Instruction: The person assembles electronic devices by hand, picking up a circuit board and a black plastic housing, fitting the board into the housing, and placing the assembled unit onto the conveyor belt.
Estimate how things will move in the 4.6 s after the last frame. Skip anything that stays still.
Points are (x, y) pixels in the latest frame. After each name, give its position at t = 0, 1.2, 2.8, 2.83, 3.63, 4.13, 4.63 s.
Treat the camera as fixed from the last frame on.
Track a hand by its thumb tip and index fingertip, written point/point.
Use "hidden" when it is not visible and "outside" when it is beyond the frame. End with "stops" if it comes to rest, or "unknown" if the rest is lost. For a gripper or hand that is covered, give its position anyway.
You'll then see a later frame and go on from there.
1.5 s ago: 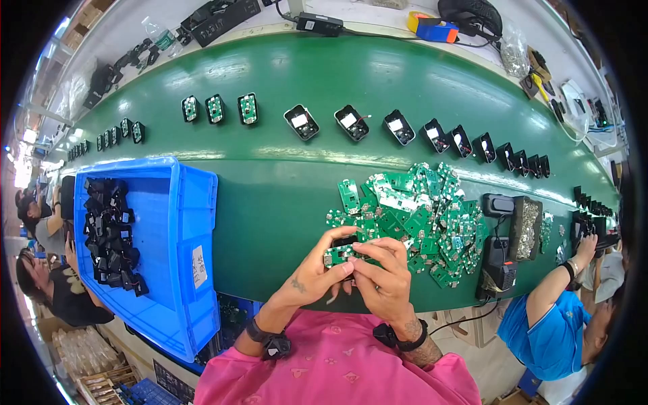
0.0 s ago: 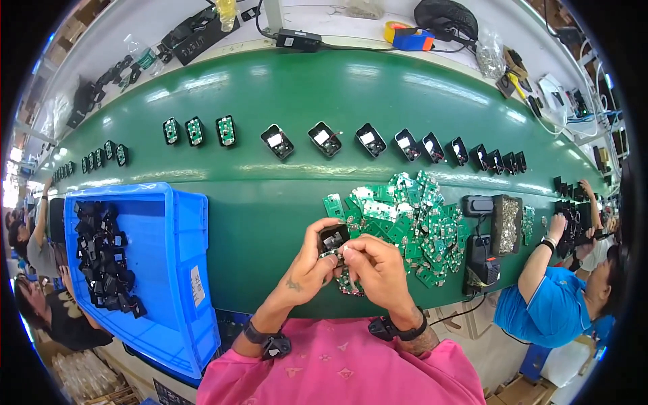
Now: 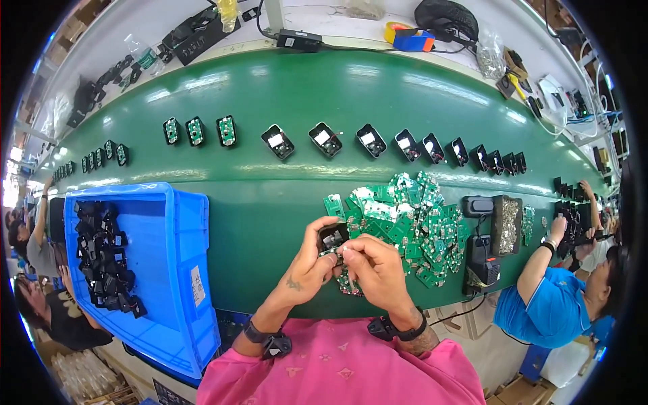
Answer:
black plastic housing: (333, 238) (344, 245) (344, 237) (346, 234) (346, 248) (351, 247) (296, 219)
green circuit board: (337, 257) (352, 256) (358, 253) (359, 252) (346, 250) (351, 247) (296, 216)
left hand: (332, 258)/(333, 222) (323, 257)/(313, 217) (309, 235)/(300, 205) (306, 233)/(302, 205) (331, 242)/(329, 209) (333, 240)/(334, 210) (294, 212)/(297, 187)
right hand: (347, 252)/(342, 253) (327, 266)/(332, 263) (323, 251)/(326, 255) (324, 249)/(328, 254) (345, 243)/(343, 213) (350, 234)/(346, 211) (315, 219)/(316, 195)

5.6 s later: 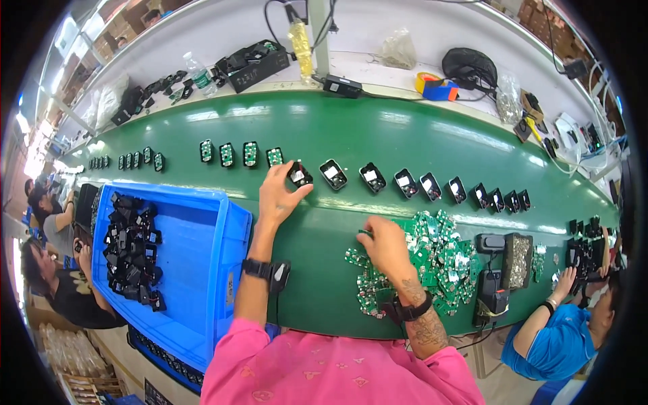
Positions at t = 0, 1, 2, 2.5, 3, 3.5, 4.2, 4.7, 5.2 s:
black plastic housing: (300, 175) (365, 269) (366, 277) (366, 258) (359, 251) (367, 253) (370, 268) (375, 262) (374, 260)
green circuit board: (364, 234) (397, 234) (384, 250) (369, 273) (366, 259) (369, 263) (369, 276) (372, 274) (372, 268)
left hand: (303, 189)/(291, 162) (361, 264)/(374, 259) (367, 274)/(375, 266) (368, 292)/(372, 246) (355, 269)/(355, 234) (361, 271)/(360, 233) (358, 284)/(376, 240) (359, 280)/(377, 243) (370, 285)/(378, 248)
right hand: (362, 239)/(371, 230) (402, 248)/(409, 243) (390, 261)/(397, 256) (390, 278)/(386, 269) (388, 270)/(382, 261) (377, 270)/(374, 267) (375, 287)/(376, 288) (372, 282)/(374, 283) (375, 269)/(379, 271)

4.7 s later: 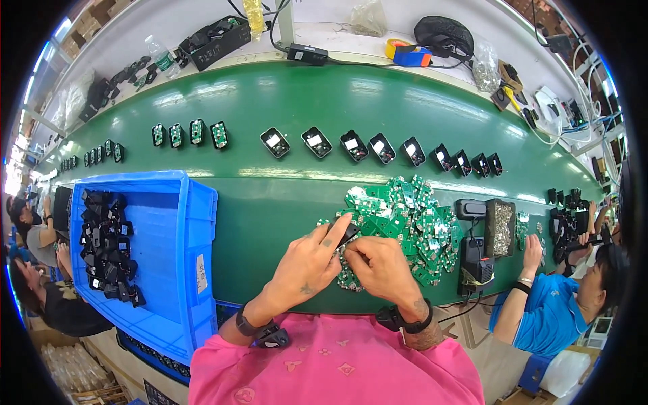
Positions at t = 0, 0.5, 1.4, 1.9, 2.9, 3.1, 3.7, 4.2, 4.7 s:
black plastic housing: (346, 234) (362, 230) (363, 218) (372, 220) (277, 182) (241, 147) (260, 133) stops
green circuit board: (344, 246) (359, 239) (364, 227) (372, 218) (277, 181) (241, 146) (260, 133) stops
black plastic housing: (274, 142) (274, 142) (274, 142) (274, 142) (274, 142) (274, 142) (284, 154) (319, 219) (351, 226)
green circuit board: hidden hidden hidden hidden hidden hidden hidden (362, 209) (349, 224)
left hand: (333, 254)/(348, 213) (345, 258)/(350, 218) (334, 232)/(344, 202) (343, 229)/(347, 205) (260, 189)/(261, 173) (231, 148)/(226, 134) (282, 166)/(270, 138) (324, 242)/(326, 209) (349, 247)/(344, 212)
right hand: (347, 255)/(349, 256) (349, 241)/(354, 243) (355, 234)/(359, 240) (357, 225)/(359, 210) (340, 224)/(346, 205) (327, 247)/(328, 231) (339, 236)/(340, 222) (372, 205)/(366, 220) (359, 218)/(360, 238)

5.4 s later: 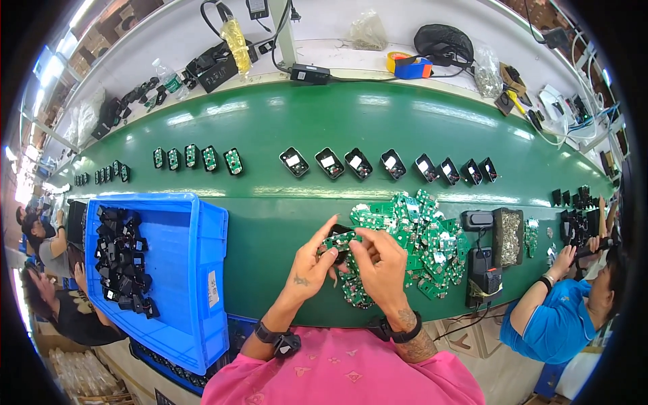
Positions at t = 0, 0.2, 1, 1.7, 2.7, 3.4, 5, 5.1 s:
black plastic housing: (340, 241) (345, 241) (346, 240) (342, 245) (345, 241) (348, 238) (255, 153) (259, 153)
green circuit board: (341, 241) (343, 243) (348, 250) (352, 252) (347, 252) (348, 237) (255, 152) (259, 152)
left hand: (335, 251)/(334, 217) (339, 253)/(341, 219) (338, 259)/(353, 225) (344, 266)/(358, 231) (341, 254)/(341, 226) (340, 244)/(342, 220) (252, 159)/(237, 144) (262, 161)/(243, 144)
right hand: (354, 240)/(356, 239) (344, 251)/(339, 241) (357, 261)/(360, 260) (357, 257)/(363, 260) (345, 256)/(351, 263) (356, 245)/(363, 248) (388, 268)/(388, 256) (386, 274)/(385, 260)

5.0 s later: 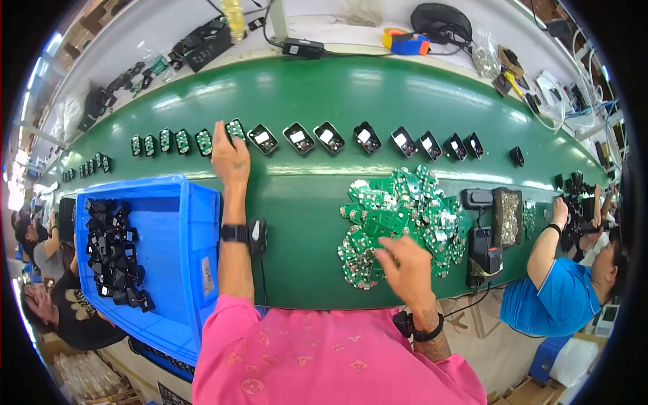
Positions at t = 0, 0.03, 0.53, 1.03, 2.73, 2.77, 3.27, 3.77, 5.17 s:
black plastic housing: (262, 139) (262, 139) (273, 172) (325, 229) (358, 227) (358, 227) (350, 222) (354, 221) (364, 227)
green circuit board: hidden hidden (381, 244) (372, 234) (351, 242) (351, 240) (350, 231) (357, 234) (362, 239)
left hand: (234, 139)/(218, 125) (245, 140)/(225, 124) (288, 186)/(257, 160) (324, 246)/(329, 222) (365, 258)/(345, 206) (364, 259)/(347, 207) (345, 238)/(342, 207) (351, 238)/(343, 204) (361, 246)/(357, 210)
right hand: (380, 251)/(380, 238) (377, 257)/(377, 243) (377, 255)/(381, 237) (372, 239)/(370, 225) (361, 238)/(370, 255) (360, 238)/(370, 254) (365, 235)/(362, 233) (367, 239)/(369, 240) (373, 237)/(374, 238)

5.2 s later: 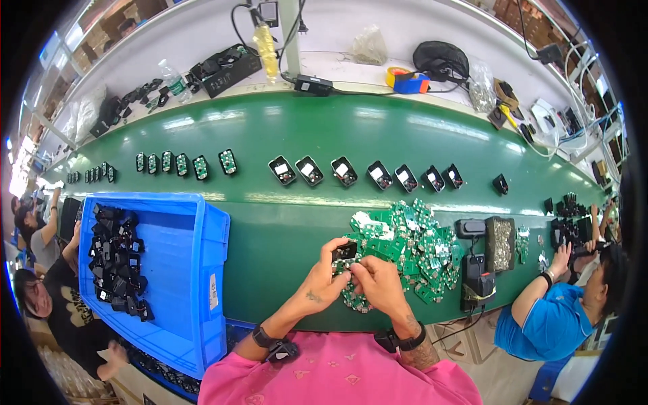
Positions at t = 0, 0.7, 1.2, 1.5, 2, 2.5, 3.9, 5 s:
black plastic housing: (344, 252) (355, 252) (355, 242) (355, 247) (353, 248) (352, 241) (252, 167) (252, 167)
green circuit board: (345, 265) (354, 264) (356, 246) (355, 246) (353, 248) (352, 239) (252, 166) (252, 166)
black plastic housing: (281, 170) (281, 170) (281, 170) (281, 170) (281, 170) (281, 170) (279, 173) (348, 223)
green circuit board: hidden hidden hidden hidden hidden hidden (388, 241) (357, 238)
left hand: (345, 272)/(342, 238) (348, 257)/(357, 234) (346, 257)/(350, 229) (346, 252)/(348, 231) (348, 257)/(351, 234) (345, 250)/(346, 228) (288, 186)/(265, 160) (350, 250)/(334, 207)
right hand: (357, 264)/(359, 266) (359, 261)/(367, 269) (359, 249)/(365, 259) (359, 251)/(363, 232) (360, 253)/(358, 230) (356, 244)/(353, 226) (383, 245)/(391, 230) (366, 239)/(368, 247)

